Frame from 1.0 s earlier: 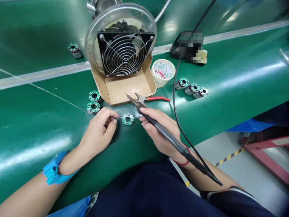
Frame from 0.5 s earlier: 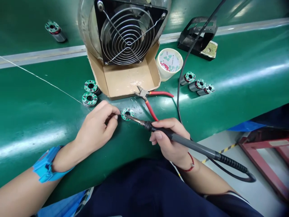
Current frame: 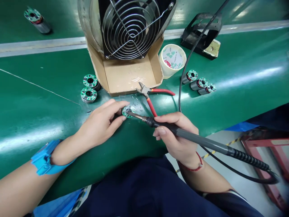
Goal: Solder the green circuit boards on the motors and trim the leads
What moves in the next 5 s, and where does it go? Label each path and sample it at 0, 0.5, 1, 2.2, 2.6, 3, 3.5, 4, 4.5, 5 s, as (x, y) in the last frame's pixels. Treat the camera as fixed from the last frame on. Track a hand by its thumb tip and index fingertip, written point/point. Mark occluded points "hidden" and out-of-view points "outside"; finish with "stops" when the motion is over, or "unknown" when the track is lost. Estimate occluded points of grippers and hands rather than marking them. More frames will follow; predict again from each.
soldering iron: (194, 138) (202, 128) (196, 99) (166, 117) (165, 101) (177, 100) (175, 99) (186, 109) (168, 118) (161, 118)
red-handled cutting pliers: (152, 96) (152, 96) (152, 96) (148, 113) (147, 96) (150, 95) stops
thin silver solder wire: (43, 88) (43, 88) (43, 88) (43, 88) outside outside outside outside hidden (31, 98)
motor with green circuit board: (128, 112) (128, 112) (128, 111) (126, 114) (28, 8) outside outside stops
motor with green circuit board: (37, 20) (37, 20) (37, 20) (37, 20) (37, 20) (37, 20) outside (40, 110) (125, 127) (130, 134)
left hand: (122, 116)/(129, 104) (123, 116)/(129, 105) (124, 117)/(126, 102) (127, 117)/(122, 106) (51, 40)/(43, 29) (36, 23)/(13, 8) outside (65, 116)/(63, 105) (135, 136)/(134, 119) (136, 141)/(133, 123)
right hand: (153, 127)/(153, 121) (159, 117)/(158, 117) (175, 91)/(173, 79) (158, 115)/(154, 106) (148, 105)/(153, 90) (168, 92)/(170, 79) (163, 92)/(165, 79) (167, 98)/(171, 85) (138, 126)/(134, 89) (134, 122)/(124, 95)

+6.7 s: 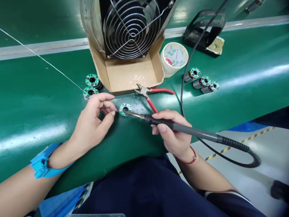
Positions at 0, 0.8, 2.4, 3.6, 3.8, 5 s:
soldering iron: (185, 130) (191, 116) (166, 114) (183, 97) (183, 96) (156, 115)
red-handled cutting pliers: (150, 95) (150, 95) (145, 118) (154, 93) stops
thin silver solder wire: (50, 64) (54, 92) (54, 92) outside outside (40, 101)
motor with green circuit board: (125, 110) (125, 110) (124, 116) outside stops
motor with green circuit board: (90, 93) (90, 93) (90, 93) (90, 93) (90, 96) (129, 130)
left hand: (113, 112)/(114, 99) (122, 115)/(127, 103) (127, 121)/(124, 110) (62, 54)/(55, 51) (98, 105)/(88, 93) (135, 138)/(135, 118)
right hand: (154, 125)/(152, 118) (156, 113)/(152, 110) (159, 119)/(150, 109) (172, 92)/(173, 76) (171, 93)/(174, 76) (131, 119)/(121, 94)

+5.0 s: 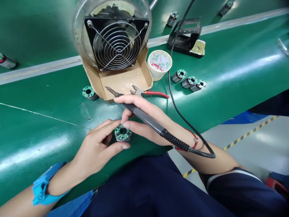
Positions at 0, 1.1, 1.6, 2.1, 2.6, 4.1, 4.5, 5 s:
soldering iron: (145, 118) (139, 123) (143, 122) (130, 127) (128, 128) (174, 119) (181, 112) (190, 103)
thin silver solder wire: (47, 116) (47, 116) (47, 116) (33, 93) (24, 105) (44, 111) (46, 106) (46, 106)
motor with green circuit board: (122, 134) (124, 133) (123, 133) (120, 123) hidden (123, 115) stops
left hand: (130, 140)/(129, 122) (128, 142)/(128, 121) (129, 142)/(129, 124) (116, 129)/(115, 119) (112, 129)/(105, 114) (107, 119)/(112, 119) (119, 120)/(124, 110) (118, 121)/(122, 109)
right hand: (124, 124)/(113, 103) (127, 126)/(109, 109) (126, 123)/(113, 108) (118, 128)/(111, 109) (116, 128)/(106, 115) (151, 119)/(147, 114) (148, 114)/(146, 112) (168, 97)/(163, 94)

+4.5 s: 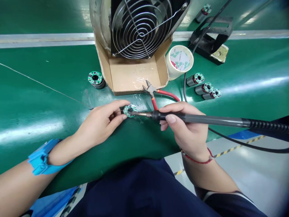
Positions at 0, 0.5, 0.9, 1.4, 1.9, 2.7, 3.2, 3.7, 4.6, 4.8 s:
soldering iron: (205, 120) (220, 112) (180, 96) (165, 116) (171, 102) (185, 98) (185, 97) (194, 119) (171, 117) (168, 120)
red-handled cutting pliers: (156, 95) (156, 95) (156, 95) (148, 118) (156, 97) (159, 95) stops
thin silver solder wire: (45, 86) (45, 86) (45, 86) (45, 86) (21, 56) outside outside (62, 92) (45, 98) (45, 98)
motor with green circuit board: (130, 111) (130, 111) (128, 112) (126, 115) (109, 98) hidden hidden hidden hidden hidden
motor with green circuit board: outside outside outside outside outside outside (78, 36) (153, 123) (138, 130) (138, 130)
left hand: (124, 115)/(130, 105) (123, 116)/(128, 104) (126, 117)/(129, 104) (128, 121)/(128, 109) (113, 106)/(111, 84) outside unknown
right hand: (163, 115)/(159, 112) (191, 100)/(184, 95) (155, 114)/(169, 86) (158, 122)/(150, 112) (158, 104)/(159, 93) (175, 88)/(174, 75) (175, 87)/(178, 72) (173, 110)/(167, 87) (144, 119)/(137, 93) (143, 119)/(136, 98)

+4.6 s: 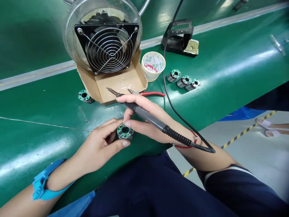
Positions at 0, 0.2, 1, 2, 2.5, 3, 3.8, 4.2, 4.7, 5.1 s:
soldering iron: (147, 116) (145, 119) (127, 116) (171, 134) (173, 129) (179, 108) (156, 110) (153, 117) (154, 96) (161, 100)
red-handled cutting pliers: (142, 95) (142, 95) (142, 95) (142, 95) (142, 95) (142, 95) (141, 115) (139, 120) (139, 100) (138, 98)
thin silver solder wire: (43, 124) (43, 124) (41, 115) (57, 101) (57, 110) (57, 110) (57, 110) (57, 110) outside outside
motor with green circuit board: (125, 132) (125, 132) (120, 114) (118, 116) (118, 116) (119, 116) (117, 119) (117, 119) (38, 58) (6, 52)
left hand: (130, 139)/(133, 129) (130, 139)/(131, 126) (113, 117)/(111, 109) (114, 119)/(118, 111) (118, 121)/(122, 110) (119, 121)/(120, 104) (122, 123)/(119, 113) (123, 122)/(119, 113) (53, 57)/(44, 58) (19, 45)/outside
right hand: (126, 123)/(115, 103) (125, 122)/(114, 107) (123, 118)/(111, 105) (142, 128)/(144, 124) (143, 125)/(145, 120) (161, 98)/(158, 87) (149, 118)/(142, 110) (147, 119)/(141, 113) (140, 99)/(143, 91) (149, 94)/(148, 83)

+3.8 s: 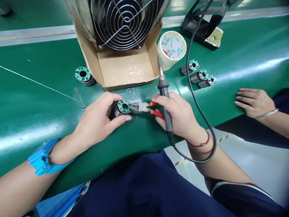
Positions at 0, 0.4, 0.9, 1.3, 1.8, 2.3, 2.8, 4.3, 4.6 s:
soldering iron: (166, 104) (162, 112) (167, 86) (175, 92) (178, 89) (187, 118) (161, 111) (139, 120) (134, 114)
red-handled cutting pliers: (148, 108) (146, 113) (150, 89) (150, 87) stops
thin silver solder wire: (43, 84) (43, 84) outside outside outside hidden (21, 80) (21, 80) (0, 77)
motor with green circuit board: (123, 108) (124, 108) outside outside outside outside outside hidden hidden
motor with green circuit board: (4, 8) (4, 8) (4, 8) (4, 8) outside (106, 117) (137, 123) (130, 113) (127, 107)
left hand: (125, 113)/(122, 102) (126, 113)/(124, 102) (39, 10)/(26, 12) outside (28, 60)/(17, 53) (116, 124)/(115, 110) (136, 133)/(134, 115) (120, 119)/(122, 109) (104, 109)/(105, 103)
right hand: (156, 112)/(149, 101) (154, 113)/(148, 105) (151, 89)/(154, 79) (162, 84)/(162, 70) (164, 81)/(167, 64) (153, 106)/(152, 80) (133, 114)/(123, 88) (122, 118)/(119, 95) (129, 113)/(113, 98)

